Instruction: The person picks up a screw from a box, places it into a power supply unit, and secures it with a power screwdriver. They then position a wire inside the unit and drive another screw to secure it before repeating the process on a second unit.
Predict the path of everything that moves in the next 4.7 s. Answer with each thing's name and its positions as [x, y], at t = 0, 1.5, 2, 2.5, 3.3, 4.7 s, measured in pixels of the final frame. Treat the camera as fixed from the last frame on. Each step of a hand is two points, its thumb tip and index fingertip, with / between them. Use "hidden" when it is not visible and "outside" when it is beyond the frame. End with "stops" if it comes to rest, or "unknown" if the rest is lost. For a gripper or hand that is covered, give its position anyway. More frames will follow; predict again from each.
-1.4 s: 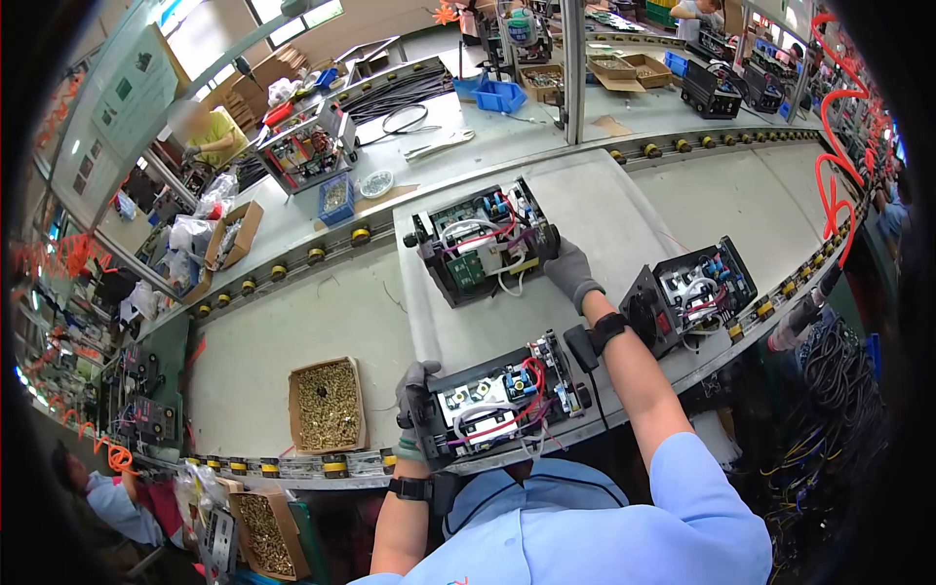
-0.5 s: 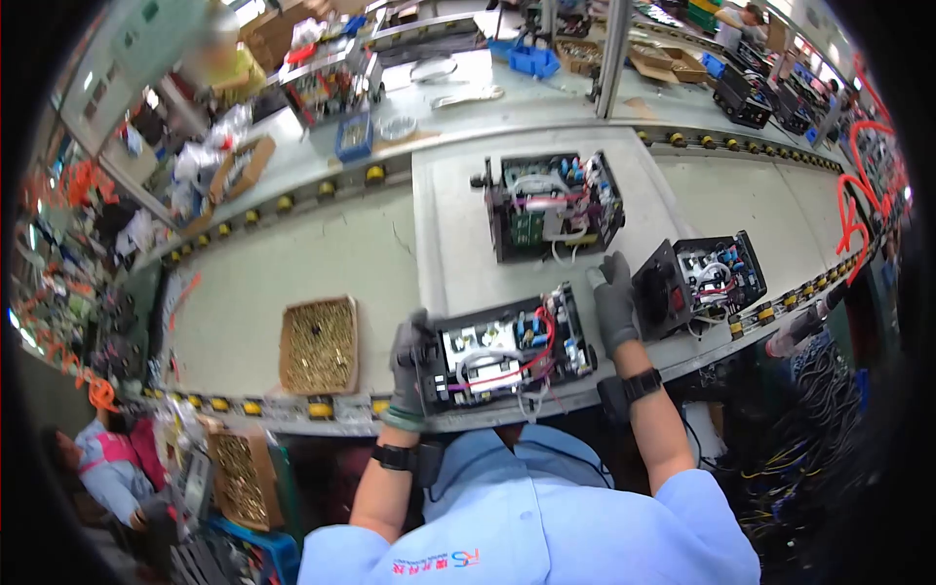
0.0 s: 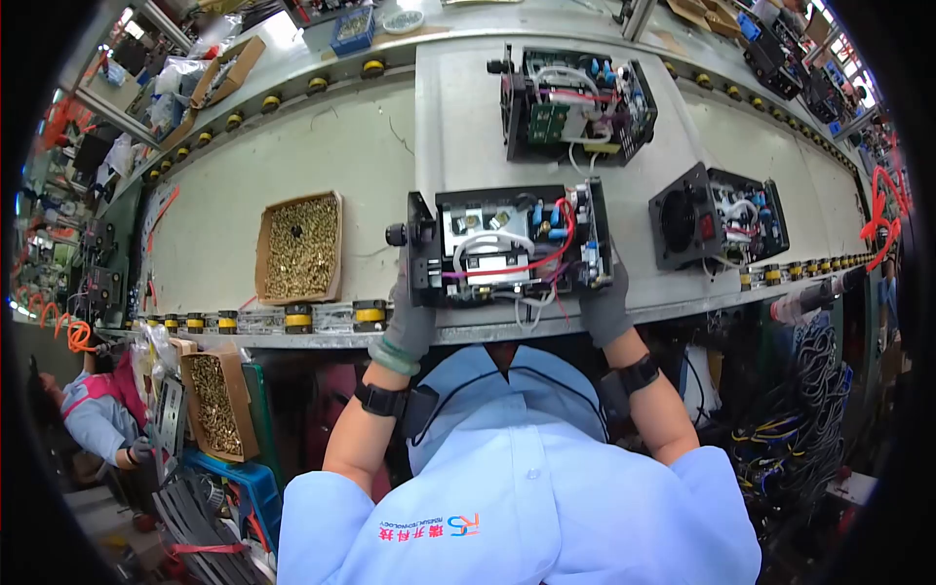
left hand: [403, 257]/[437, 239] [509, 351]/[510, 347] [492, 346]/[497, 339] [499, 355]/[501, 346] [565, 271]/[561, 268] [369, 321]/[369, 293]
right hand: [604, 246]/[585, 229] [525, 335]/[525, 315] [546, 306]/[549, 286] [544, 297]/[538, 311] [543, 336]/[543, 327] [761, 148]/[763, 152]

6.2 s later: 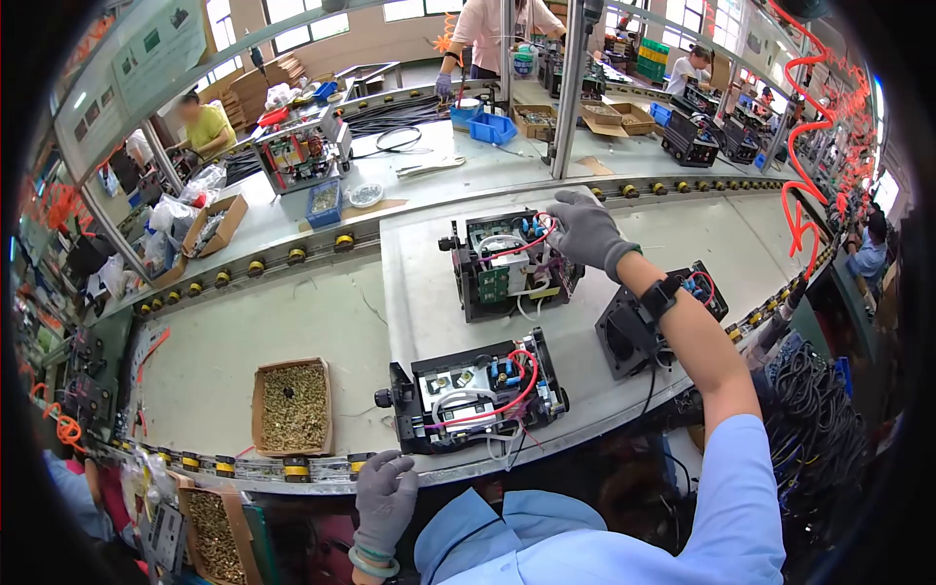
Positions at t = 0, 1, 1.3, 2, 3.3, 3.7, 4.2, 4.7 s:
silver pneumatic screwdriver: [775, 325] [773, 331] [782, 340] [636, 382] [636, 385] [669, 413] [637, 478] [627, 489]
left hand: [413, 474]/[410, 464] [391, 441]/[395, 432] [362, 475]/[366, 464] [310, 422]/[301, 405] [312, 444]/[314, 430] [411, 491]/[430, 488] [478, 465]/[506, 471] [473, 458]/[501, 486]
right hand: [554, 233]/[551, 207] [765, 336]/[778, 317] [772, 329]/[767, 321] [611, 396]/[610, 362] [598, 411]/[598, 378] [614, 445]/[619, 400] [630, 492]/[633, 438] [603, 513]/[610, 458]

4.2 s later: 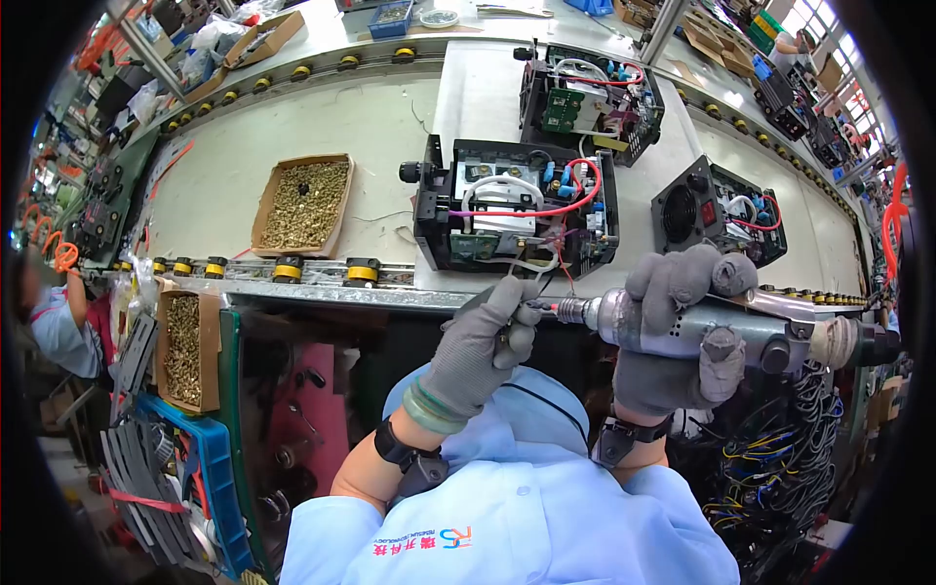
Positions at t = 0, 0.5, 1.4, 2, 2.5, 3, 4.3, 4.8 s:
silver pneumatic screwdriver: [724, 331] [709, 341] [704, 342] [738, 340] [788, 296] [807, 209] [735, 108] [698, 53]
small brass screw: hidden hidden [546, 279] [577, 281] [609, 231] [604, 162] hidden hidden
left hand: [503, 279]/[533, 300] [499, 268]/[520, 317] [490, 269]/[537, 292] [522, 289]/[535, 303] [538, 245]/[553, 248] [577, 223]/[582, 243] [589, 225]/[596, 247] [574, 195]/[589, 214]
right hand: [718, 344]/[739, 261] [680, 364]/[707, 278] [700, 365]/[730, 271] [738, 366]/[778, 283] [802, 318]/[819, 233] [818, 226]/[814, 142] [732, 92]/[709, 47] [664, 49]/[645, 15]

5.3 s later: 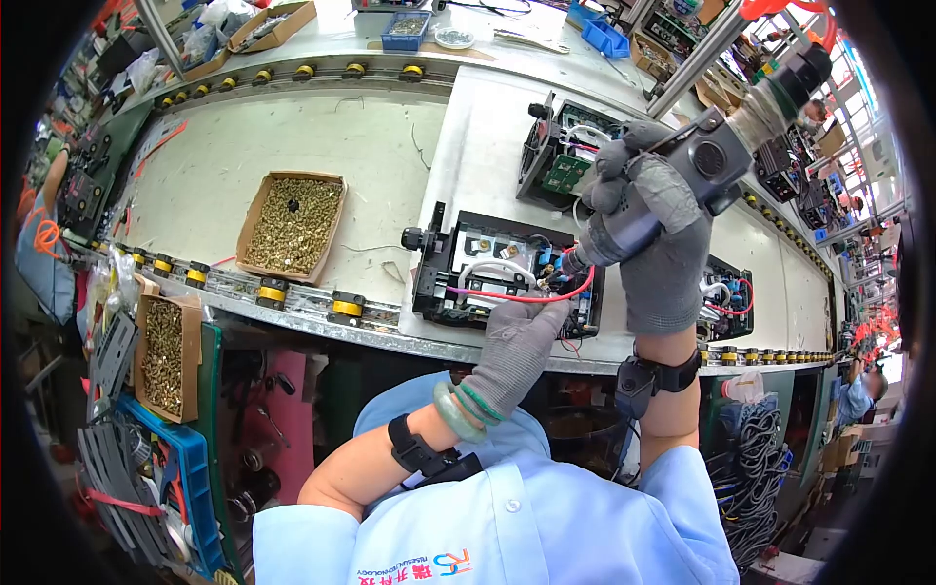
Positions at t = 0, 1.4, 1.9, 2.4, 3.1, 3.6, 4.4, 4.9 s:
silver pneumatic screwdriver: [687, 173] [662, 188] [632, 166] [612, 156] [613, 174] [607, 182] [680, 310] [665, 350]
left hand: [563, 301]/[573, 307] [567, 292]/[573, 307] [561, 305]/[571, 310] [495, 337]/[508, 288] [506, 339]/[512, 286] [504, 333]/[510, 279] [482, 310]/[513, 287] [485, 361]/[507, 357]
right hand: [647, 172]/[627, 143] [609, 191]/[602, 146] [551, 207]/[543, 142] [529, 206]/[519, 147] [529, 201]/[536, 153] [540, 211]/[533, 151] [703, 326]/[700, 232] [670, 367]/[674, 287]

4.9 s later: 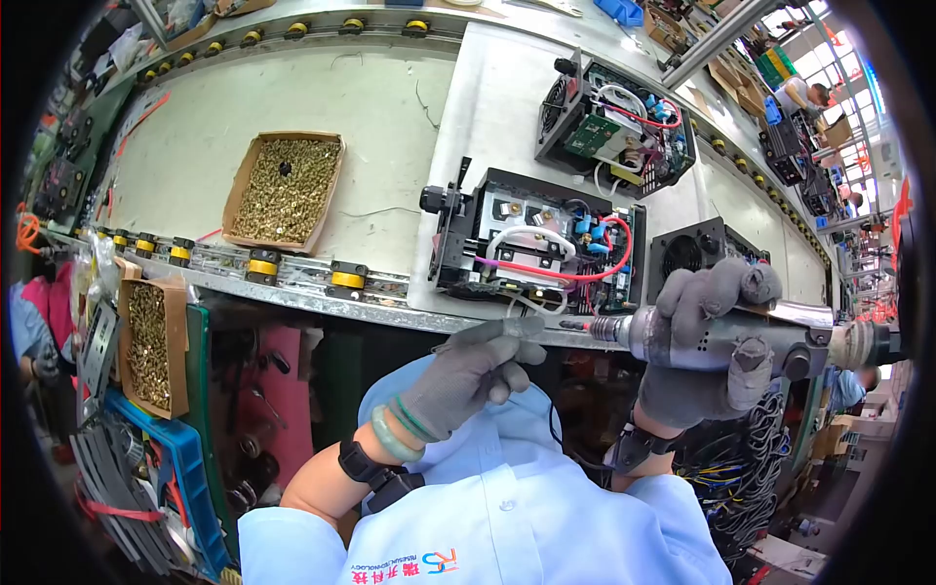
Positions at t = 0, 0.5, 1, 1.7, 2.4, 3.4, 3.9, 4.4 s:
silver pneumatic screwdriver: [746, 338] [780, 216] [750, 189] [748, 192] [714, 79] [706, 141] [709, 131] [701, 133]
left hand: [516, 341]/[536, 334] [548, 335]/[573, 354] [474, 235]/[529, 241] [515, 159]/[543, 157] [708, 193]/[637, 94] [592, 111]/[583, 111] [544, 305]/[545, 248] [552, 298]/[541, 250]
right hand: [753, 358]/[754, 269] [723, 188]/[737, 151] [669, 170]/[676, 126] [632, 222]/[639, 138] [534, 177]/[552, 131] [585, 169]/[605, 97] [597, 156]/[610, 80] [597, 150]/[608, 70]

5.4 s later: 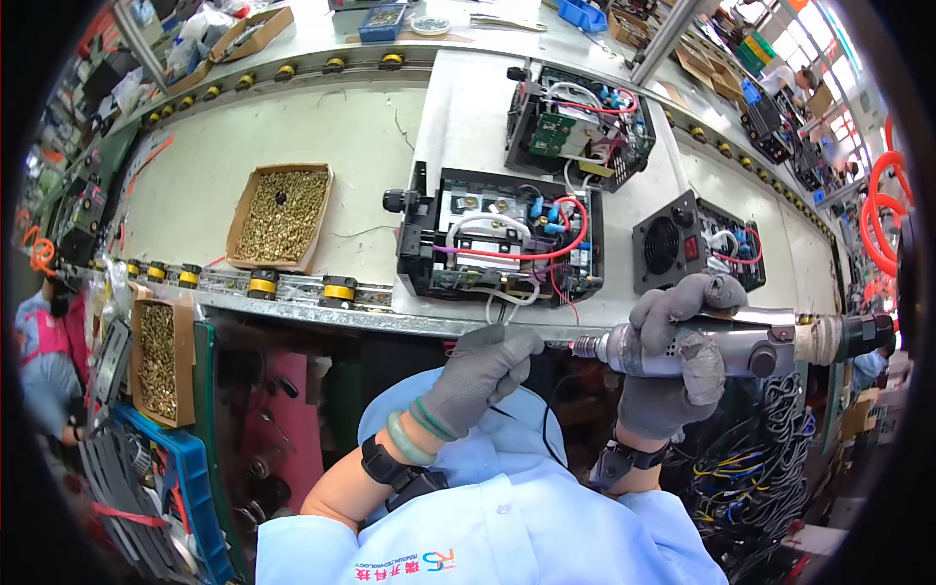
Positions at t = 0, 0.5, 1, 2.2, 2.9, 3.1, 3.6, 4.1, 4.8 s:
open black power supply unit: [500, 237] [500, 237] [500, 237] [500, 237] [500, 237] [500, 237] [500, 237] [500, 237] [479, 253]
silver pneumatic screwdriver: [731, 345] [719, 360] [712, 376] [768, 329] [723, 291] [703, 254] [600, 123] [798, 225] [661, 227]
left hand: [532, 340]/[540, 348] [516, 324]/[540, 347] [522, 316]/[538, 355] [569, 290]/[565, 282] [545, 289]/[558, 296] [547, 268]/[552, 291] [558, 262]/[563, 274] [449, 336]/[455, 365] [399, 222]/[398, 228]
right hand: [707, 364]/[723, 277] [704, 357]/[729, 297] [692, 378]/[722, 314] [798, 331]/[803, 264] [667, 285]/[689, 211] [630, 247]/[658, 169] [500, 160]/[517, 107] [757, 213]/[744, 158] [600, 228]/[619, 213]

